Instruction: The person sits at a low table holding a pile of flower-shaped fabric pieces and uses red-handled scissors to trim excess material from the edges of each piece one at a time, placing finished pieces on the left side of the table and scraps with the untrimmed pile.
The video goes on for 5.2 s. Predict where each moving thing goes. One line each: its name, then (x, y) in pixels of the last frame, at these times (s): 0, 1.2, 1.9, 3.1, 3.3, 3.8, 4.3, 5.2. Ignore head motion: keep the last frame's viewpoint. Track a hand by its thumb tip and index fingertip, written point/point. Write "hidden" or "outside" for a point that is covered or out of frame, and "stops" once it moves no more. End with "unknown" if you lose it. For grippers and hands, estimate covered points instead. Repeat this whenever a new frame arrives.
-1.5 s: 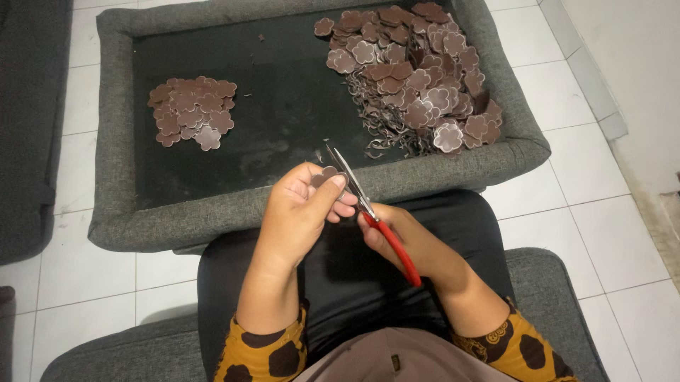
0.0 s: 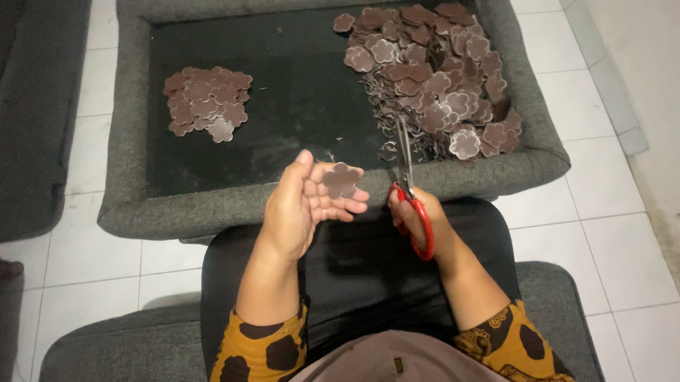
red-handled scissors: (409, 192) (416, 194) (446, 182) (454, 156) (447, 134) (448, 149) (390, 204) (380, 219)
brown flower-shaped fabric piece: (341, 180) (225, 100) hidden hidden hidden hidden hidden hidden
brown flower-shaped fabric piece: hidden hidden hidden (394, 116) (388, 134) (363, 140) (361, 141) (332, 162)
left hand: (300, 154)/(352, 174) (217, 93)/(211, 104) (402, 171)/(364, 94) (382, 126)/(381, 118) (368, 139)/(368, 129) (350, 146)/(350, 136) (356, 153)/(347, 150) (310, 140)/(326, 147)
right hand: (398, 204)/(395, 210) (400, 202)/(400, 208) (428, 190)/(421, 201) (426, 158)/(413, 173) (404, 144)/(406, 141) (395, 168)/(391, 167) (362, 228)/(360, 213) (367, 244)/(362, 220)

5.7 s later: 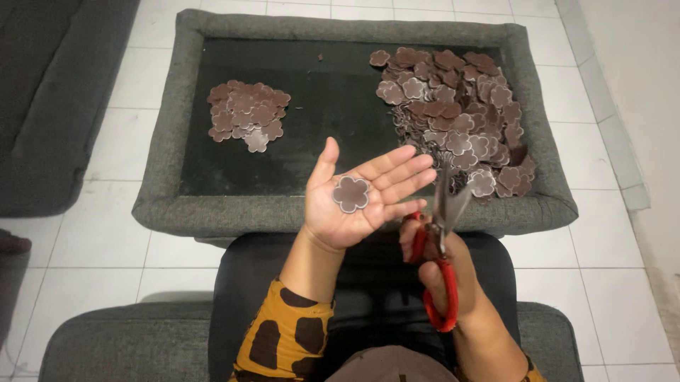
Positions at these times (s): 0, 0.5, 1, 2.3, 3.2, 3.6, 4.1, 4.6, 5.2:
red-handled scissors: (438, 239) (435, 243) (409, 225) (405, 237) (411, 231) (410, 231) stops
brown flower-shaped fabric piece: (351, 194) (357, 198) hidden (386, 169) (391, 178) (388, 178) (388, 176) (387, 174) (381, 176)
left hand: (329, 138)/(411, 151) (332, 141)/(414, 159) (374, 159)/(414, 179) (377, 180)/(373, 175) (397, 189)/(385, 191) (391, 189)/(383, 190) (393, 186)/(383, 188) (391, 183)/(380, 187) (385, 187)/(377, 184)
right hand: (428, 271)/(403, 241) (403, 264)/(406, 240) (384, 229)/(407, 219) (383, 249)/(378, 236) (388, 240)/(384, 235) (393, 245)/(381, 239) (389, 236)/(381, 237) (397, 231)/(382, 236) (391, 235)/(385, 239)

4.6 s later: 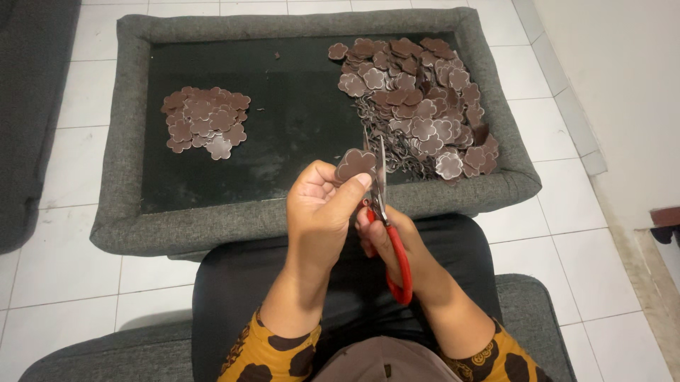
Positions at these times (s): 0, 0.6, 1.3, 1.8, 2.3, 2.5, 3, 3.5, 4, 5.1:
red-handled scissors: (384, 219) (382, 219) (382, 222) (380, 228) (379, 227) (381, 226) (385, 227) (387, 230) (391, 225) (396, 230)
brown flower-shaped fabric piece: (356, 168) (351, 170) (346, 174) (346, 177) (351, 182) (354, 180) (356, 182) (358, 188) (364, 184) (380, 203)
left hand: (362, 176)/(351, 181) (356, 181)/(348, 179) (348, 184)/(340, 182) (346, 186)/(336, 184) (349, 192)/(340, 188) (349, 187)/(345, 182) (350, 189)/(346, 181) (360, 196)/(355, 186) (367, 191)/(364, 184) (382, 204)/(376, 204)
right hand: (372, 224)/(359, 230) (368, 228)/(363, 233) (369, 237)/(369, 242) (366, 242)/(368, 245) (368, 250)/(367, 244) (368, 244)/(368, 241) (372, 247)/(368, 240) (379, 256)/(365, 240) (390, 248)/(365, 218) (388, 249)/(369, 232)

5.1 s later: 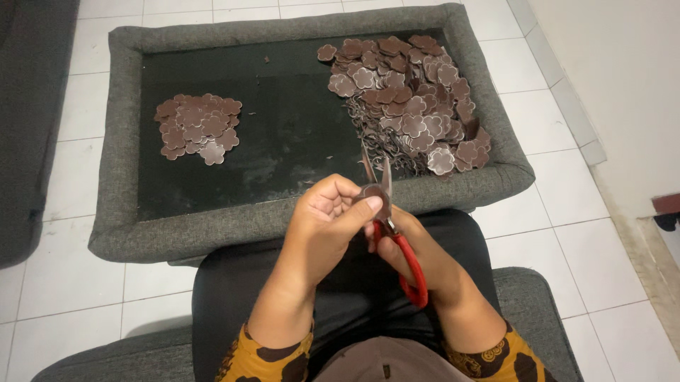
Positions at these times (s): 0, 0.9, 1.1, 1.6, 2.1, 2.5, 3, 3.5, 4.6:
red-handled scissors: (389, 227) (381, 221) (378, 220) (376, 221) (375, 218) (372, 218) (374, 212) stops
brown flower-shaped fabric piece: (372, 201) (355, 195) (349, 195) (340, 193) (334, 188) (330, 184) (337, 163) stops
left hand: (374, 202)/(368, 202) (352, 190)/(354, 190) (349, 190)/(349, 189) (342, 187)/(341, 183) (342, 185)/(337, 182) (339, 185)/(332, 173) (342, 173)/(335, 161) (343, 172)/(341, 174) (345, 171)/(346, 174)
right hand: (381, 246)/(364, 230) (369, 238)/(374, 240) (365, 236)/(370, 240) (363, 232)/(373, 242) (360, 229)/(371, 242) (357, 228)/(373, 243) (356, 219)/(367, 233) (359, 222)/(358, 231) (360, 215)/(359, 229)

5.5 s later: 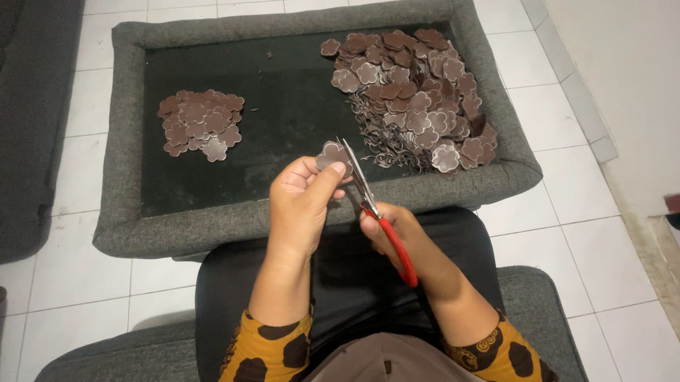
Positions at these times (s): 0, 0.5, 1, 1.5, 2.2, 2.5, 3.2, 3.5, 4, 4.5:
brown flower-shaped fabric piece: (336, 160) (340, 163) (339, 164) (338, 166) (343, 172) (343, 172) (349, 178) (351, 183) (349, 176) (343, 179)
left hand: (338, 166)/(339, 169) (342, 169)/(341, 171) (337, 168)/(339, 173) (338, 171)/(340, 172) (342, 179)/(342, 179) (342, 177)/(341, 173) (348, 180)/(347, 175) (353, 186)/(350, 181) (349, 179)/(347, 172) (346, 182)/(340, 175)
right hand: (363, 221)/(370, 236) (363, 221)/(363, 230) (364, 226)/(370, 239) (360, 226)/(367, 240) (360, 231)/(370, 242) (358, 233)/(369, 241) (365, 238)/(371, 239) (370, 240)/(357, 242) (368, 256)/(367, 228) (372, 248)/(368, 238)

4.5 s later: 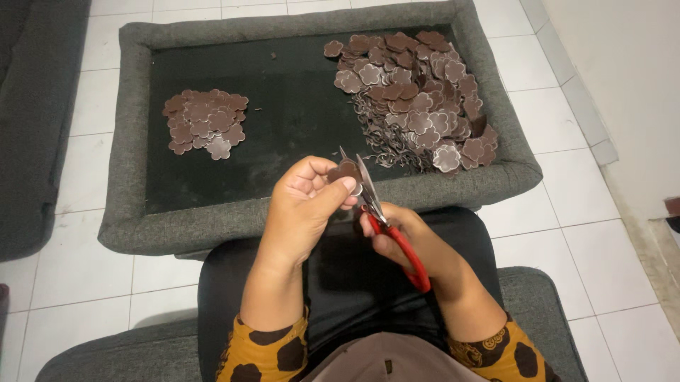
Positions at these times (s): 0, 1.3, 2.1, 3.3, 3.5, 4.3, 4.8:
brown flower-shaped fabric piece: (345, 178) (358, 181) (367, 184) (346, 182) (344, 181) (333, 174) (343, 177)
left hand: (348, 181)/(342, 174) (357, 185)/(353, 184) (366, 188)/(362, 192) (345, 182)/(342, 182) (343, 181)/(340, 181) (335, 173)/(331, 174) (346, 179)/(336, 179)
right hand: (373, 246)/(369, 236) (377, 244)/(375, 236) (377, 228)/(362, 222) (370, 228)/(380, 239) (369, 228)/(379, 240) (364, 227)/(376, 244) (367, 229)/(373, 239)

